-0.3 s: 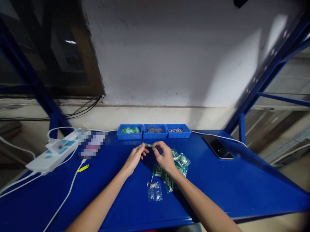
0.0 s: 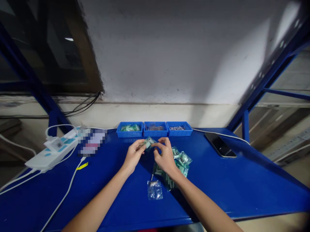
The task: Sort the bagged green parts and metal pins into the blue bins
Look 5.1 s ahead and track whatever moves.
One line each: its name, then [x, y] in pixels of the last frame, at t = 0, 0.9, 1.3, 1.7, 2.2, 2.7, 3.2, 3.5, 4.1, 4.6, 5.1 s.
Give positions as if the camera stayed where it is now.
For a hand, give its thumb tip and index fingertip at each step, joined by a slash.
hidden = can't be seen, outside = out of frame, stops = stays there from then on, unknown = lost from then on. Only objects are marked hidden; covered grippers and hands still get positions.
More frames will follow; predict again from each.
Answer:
small bag of green parts: [149, 142] [148, 142] [154, 143] [149, 147] [156, 145] [150, 147] [136, 123] [136, 126] hidden hidden hidden
small bag of green parts: [157, 169] [157, 169] [157, 169] [157, 169] [157, 169] [157, 169] [157, 169] [157, 169] [159, 166] [155, 161] [147, 149]
left hand: [148, 145]/[148, 141] [148, 143]/[148, 143] [152, 151]/[156, 146] [142, 139]/[150, 151] [151, 150]/[153, 146] [147, 142]/[150, 146] [135, 127]/[133, 126] [135, 120]/[133, 119] [158, 167]/[158, 158] [155, 162]/[155, 158] [144, 151]/[146, 149]
right hand: [156, 148]/[151, 146] [154, 148]/[149, 143] [158, 142]/[156, 146] [155, 147]/[152, 147] [157, 141]/[154, 146] [157, 151]/[147, 143] [156, 151]/[148, 144] [159, 144]/[156, 142] [194, 135]/[197, 134] [207, 138]/[219, 139] [197, 136]/[204, 135]

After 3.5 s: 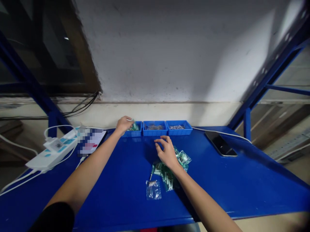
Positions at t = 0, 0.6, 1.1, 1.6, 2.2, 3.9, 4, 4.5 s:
small bag of green parts: [157, 169] [157, 167] [153, 163] [145, 150] [143, 145] [153, 142] [149, 145] [152, 144]
left hand: [134, 121]/[132, 119] [156, 168]/[156, 159] [153, 162]/[153, 158] [142, 151]/[144, 149] [137, 143]/[145, 149] [134, 133]/[140, 135] [140, 138]/[145, 142] [147, 150]/[152, 147]
right hand: [157, 144]/[154, 142] [193, 135]/[196, 134] [206, 138]/[219, 139] [196, 136]/[203, 135] [152, 150]/[149, 150] [156, 146]/[154, 146] [155, 147]/[152, 148] [154, 144]/[152, 152]

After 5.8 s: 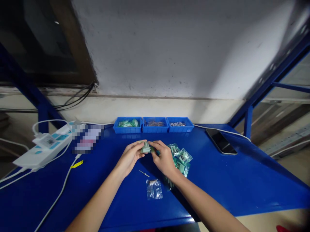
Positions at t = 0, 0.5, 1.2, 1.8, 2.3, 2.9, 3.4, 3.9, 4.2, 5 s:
small bag of green parts: [146, 148] [126, 120] hidden hidden hidden hidden hidden hidden hidden hidden
metal pin: [144, 173] [144, 173] [150, 155] [146, 152] [146, 149] [147, 148] [155, 143] hidden hidden hidden
clear bag of metal parts: [154, 189] [154, 189] [154, 189] [154, 189] [154, 189] [154, 189] [154, 189] [154, 185] [144, 163] [147, 156]
left hand: [144, 142]/[147, 141] [124, 118]/[123, 111] [147, 155]/[149, 158] [144, 149]/[145, 146] [142, 147]/[141, 153] [143, 149]/[143, 150] [147, 151]/[145, 159] [153, 175]/[155, 162] [146, 157]/[149, 154] [138, 153]/[144, 157]
right hand: [153, 150]/[146, 143] [159, 149]/[155, 139] [153, 147]/[151, 144] [151, 152]/[149, 153] [149, 150]/[149, 149] [150, 148]/[150, 149] [163, 143]/[161, 144] [174, 137]/[175, 137] [160, 144]/[162, 144] [150, 149]/[150, 151]

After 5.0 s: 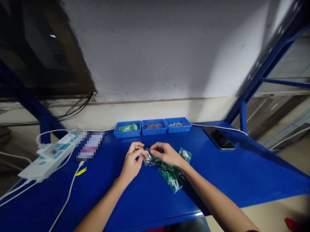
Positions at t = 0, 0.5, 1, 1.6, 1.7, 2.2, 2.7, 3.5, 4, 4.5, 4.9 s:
clear bag of metal parts: [148, 157] [151, 144] [150, 147] [147, 147] [150, 146] [182, 109] hidden hidden hidden hidden hidden
small bag of green parts: [155, 161] [155, 161] [155, 161] [155, 161] [155, 161] [153, 158] [148, 156] [148, 146] [150, 145] [145, 147] [146, 151]
left hand: [139, 154]/[145, 158] [140, 144]/[144, 150] [146, 153]/[148, 152] [143, 148]/[146, 147] [145, 151]/[148, 148] [151, 161]/[151, 155] [145, 158]/[149, 148] [143, 146]/[148, 148] [143, 151]/[148, 146] [139, 143]/[145, 149] [144, 147]/[145, 149]
right hand: [150, 150]/[151, 152] [154, 146]/[154, 147] [151, 147]/[149, 150] [151, 151]/[147, 149] [150, 147]/[149, 149] [184, 117]/[184, 111] [156, 145]/[156, 143] [154, 147]/[153, 147] [154, 143]/[152, 147] [153, 153]/[149, 152] [153, 153]/[147, 153]

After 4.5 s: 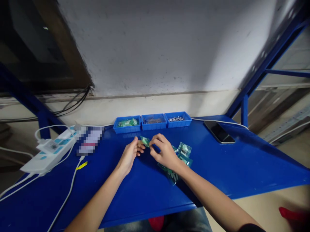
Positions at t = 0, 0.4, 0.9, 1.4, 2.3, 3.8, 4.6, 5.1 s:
small bag of green parts: [145, 142] [145, 145] [152, 142] [146, 142] [143, 141] [134, 120] hidden hidden
small bag of green parts: hidden hidden hidden hidden hidden hidden [167, 146] [155, 140]
left hand: [138, 137]/[145, 144] [144, 141]/[145, 144] [150, 149]/[152, 146] [143, 143]/[145, 142] [142, 143]/[145, 139] [134, 121]/[135, 117] [157, 144]/[157, 147] [154, 138]/[155, 141]
right hand: [152, 147]/[149, 147] [153, 148]/[147, 148] [152, 140]/[150, 143] [155, 150]/[145, 144] [152, 146]/[145, 145] [167, 131]/[165, 129] [167, 146]/[164, 138] [159, 143]/[156, 144]

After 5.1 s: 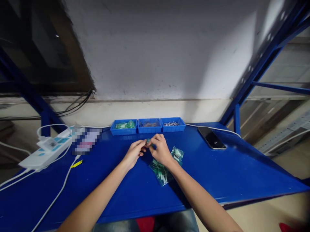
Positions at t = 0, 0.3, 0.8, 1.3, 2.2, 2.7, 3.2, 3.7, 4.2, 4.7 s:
small bag of green parts: [148, 142] [149, 138] [148, 139] [149, 140] [147, 141] [142, 141] [147, 144] [148, 139] [145, 139] [147, 138]
left hand: [147, 140]/[149, 144] [146, 142]/[145, 141] [145, 141]/[147, 143] [147, 144]/[150, 142] [148, 144]/[150, 143] [137, 133]/[143, 141] [152, 150]/[151, 142] [143, 137]/[144, 140] stops
right hand: [152, 145]/[148, 146] [149, 139]/[149, 142] [153, 143]/[150, 140] [152, 137]/[149, 144] [151, 137]/[150, 146] [148, 143]/[144, 139] [149, 139]/[148, 146] [150, 138]/[149, 140] [151, 136]/[149, 139] [154, 135]/[153, 138]

